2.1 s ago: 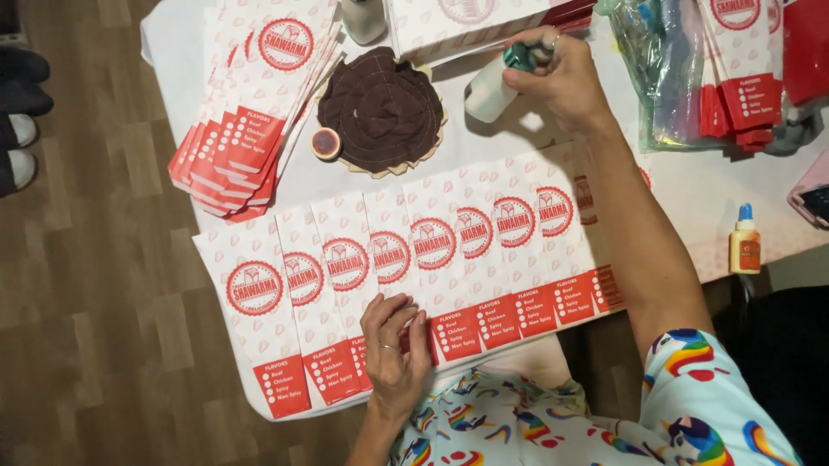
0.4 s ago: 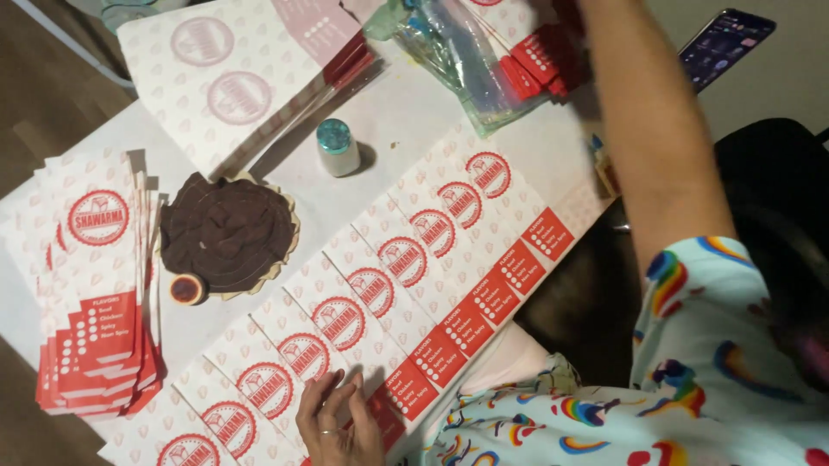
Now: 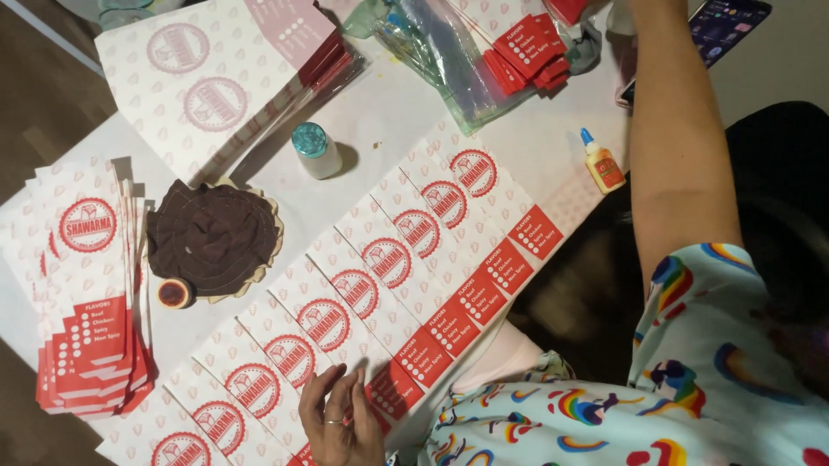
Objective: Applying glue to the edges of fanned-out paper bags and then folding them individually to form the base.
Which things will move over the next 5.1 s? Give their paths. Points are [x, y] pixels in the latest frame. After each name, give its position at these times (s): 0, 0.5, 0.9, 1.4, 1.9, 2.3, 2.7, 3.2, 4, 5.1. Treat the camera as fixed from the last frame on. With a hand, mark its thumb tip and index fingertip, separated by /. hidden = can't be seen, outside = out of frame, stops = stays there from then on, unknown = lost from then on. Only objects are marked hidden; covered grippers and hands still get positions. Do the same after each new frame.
left hand: [359, 380]/[353, 373] [355, 383]/[347, 379] outside outside outside outside outside outside outside outside

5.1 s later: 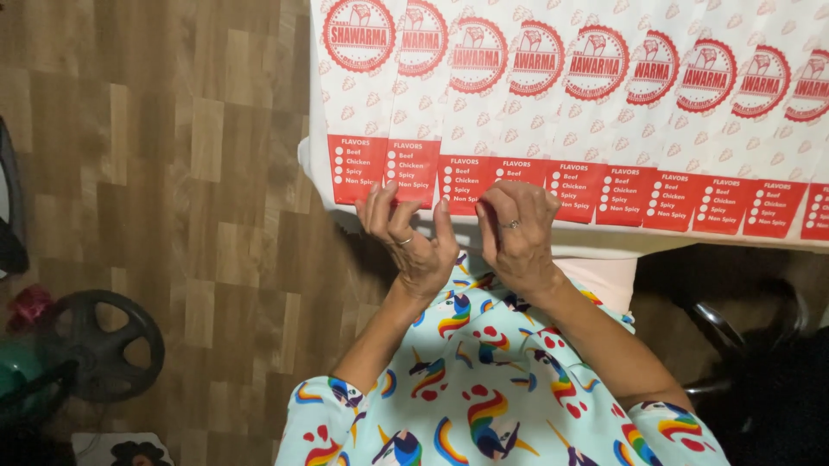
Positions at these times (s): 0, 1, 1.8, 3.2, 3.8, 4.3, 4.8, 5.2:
left hand: [443, 202]/[420, 203] [454, 201]/[424, 201] [392, 225]/[362, 224] [374, 212]/[375, 203] [388, 213]/[386, 206] [389, 204]/[375, 205] [386, 205]/[361, 196] [376, 206]/[365, 204]
right hand: [479, 204]/[483, 198] [483, 248]/[480, 241] [486, 224]/[461, 203] [402, 213]/[405, 213] [420, 213]/[423, 211] [420, 205]/[432, 215] [406, 234]/[389, 222] [437, 239]/[412, 222]

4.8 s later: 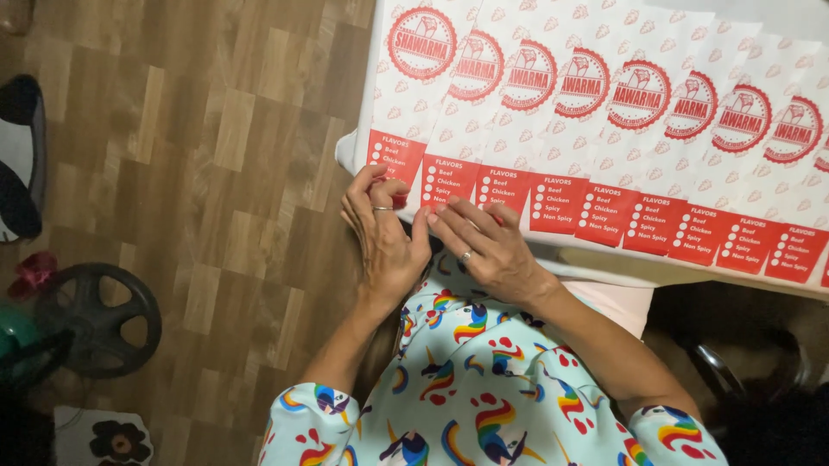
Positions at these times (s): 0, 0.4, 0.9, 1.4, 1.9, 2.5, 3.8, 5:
left hand: [426, 207]/[406, 195] [416, 207]/[408, 203] [421, 200]/[396, 200] [427, 204]/[404, 202] [408, 214]/[366, 214] [369, 199]/[361, 184] [368, 199]/[362, 193] [401, 179]/[372, 150]
right hand: [446, 236]/[430, 222] [474, 245]/[452, 226] [469, 240]/[449, 220] [470, 240]/[458, 223] [457, 219]/[458, 214] [388, 205]/[390, 199] [417, 187]/[410, 185] [437, 182]/[423, 177]

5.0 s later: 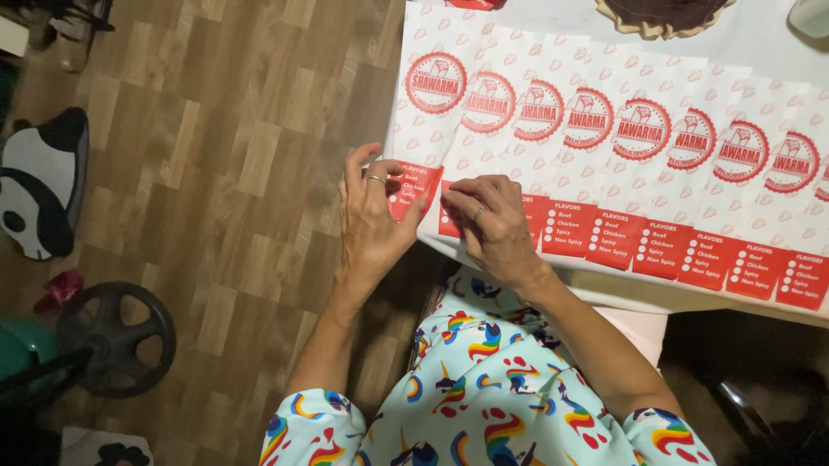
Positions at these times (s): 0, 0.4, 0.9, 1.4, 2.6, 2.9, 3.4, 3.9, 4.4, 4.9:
yellow glue bottle with blue nozzle: hidden hidden hidden hidden hidden hidden outside outside outside [479, 158]
left hand: [423, 201]/[398, 175] [419, 202]/[400, 176] [417, 204]/[400, 177] [416, 203]/[401, 177] [410, 197]/[398, 173] [409, 198]/[400, 173] [446, 193]/[405, 163] [447, 184]/[413, 168] [427, 190]/[408, 172] [420, 193]/[396, 174]
right hand: [457, 204]/[444, 200] [450, 202]/[439, 187] [448, 183]/[446, 168] [440, 195]/[442, 181] [466, 141]/[462, 140] [465, 152]/[456, 139] [710, 212]/[744, 174] outside outside [493, 160]/[504, 137]

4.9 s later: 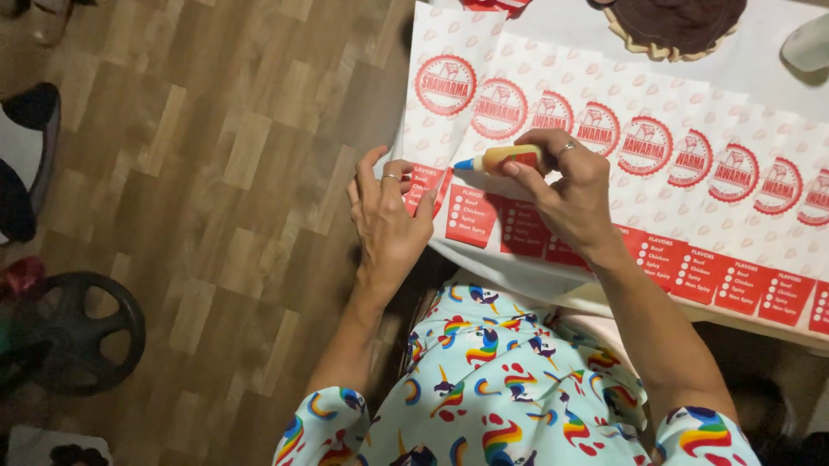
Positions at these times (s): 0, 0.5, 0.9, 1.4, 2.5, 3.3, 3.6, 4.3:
yellow glue bottle with blue nozzle: [508, 159] [499, 142] [485, 149] [487, 125] [462, 190] [691, 175] outside outside
left hand: [430, 192]/[408, 172] [431, 193]/[410, 174] [432, 193]/[410, 173] [430, 193]/[408, 173] [425, 193]/[409, 173] [436, 211]/[417, 171] [442, 207]/[417, 169] [436, 202]/[414, 171]
right hand: [508, 163]/[521, 141] [509, 139]/[521, 122] [492, 151]/[501, 135] [496, 128]/[506, 110] [477, 192]/[479, 169] [706, 182]/[707, 164] outside outside

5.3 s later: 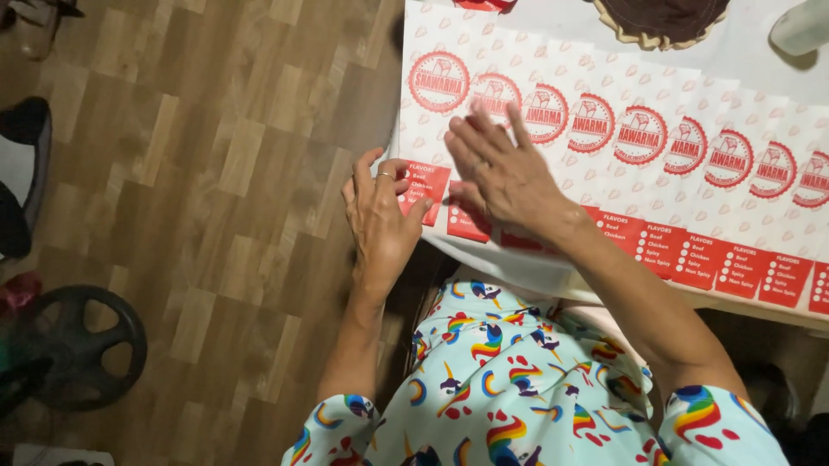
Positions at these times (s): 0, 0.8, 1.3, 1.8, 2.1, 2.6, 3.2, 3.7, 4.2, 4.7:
left hand: [431, 204]/[408, 172] [405, 226]/[397, 210] [398, 222]/[395, 215] [396, 219]/[396, 214] [395, 212]/[394, 211] [401, 208]/[378, 199] [385, 200]/[378, 193] [398, 197]/[371, 186] [421, 202]/[379, 186] [395, 187]/[386, 181]
right hand: [450, 190]/[439, 136] [419, 237]/[418, 212] [420, 231]/[425, 223] [422, 224]/[425, 223] [421, 219]/[427, 220] [422, 211]/[429, 215] [420, 240]/[421, 228] [438, 241]/[434, 230] [430, 242]/[430, 227] [432, 234]/[437, 233]

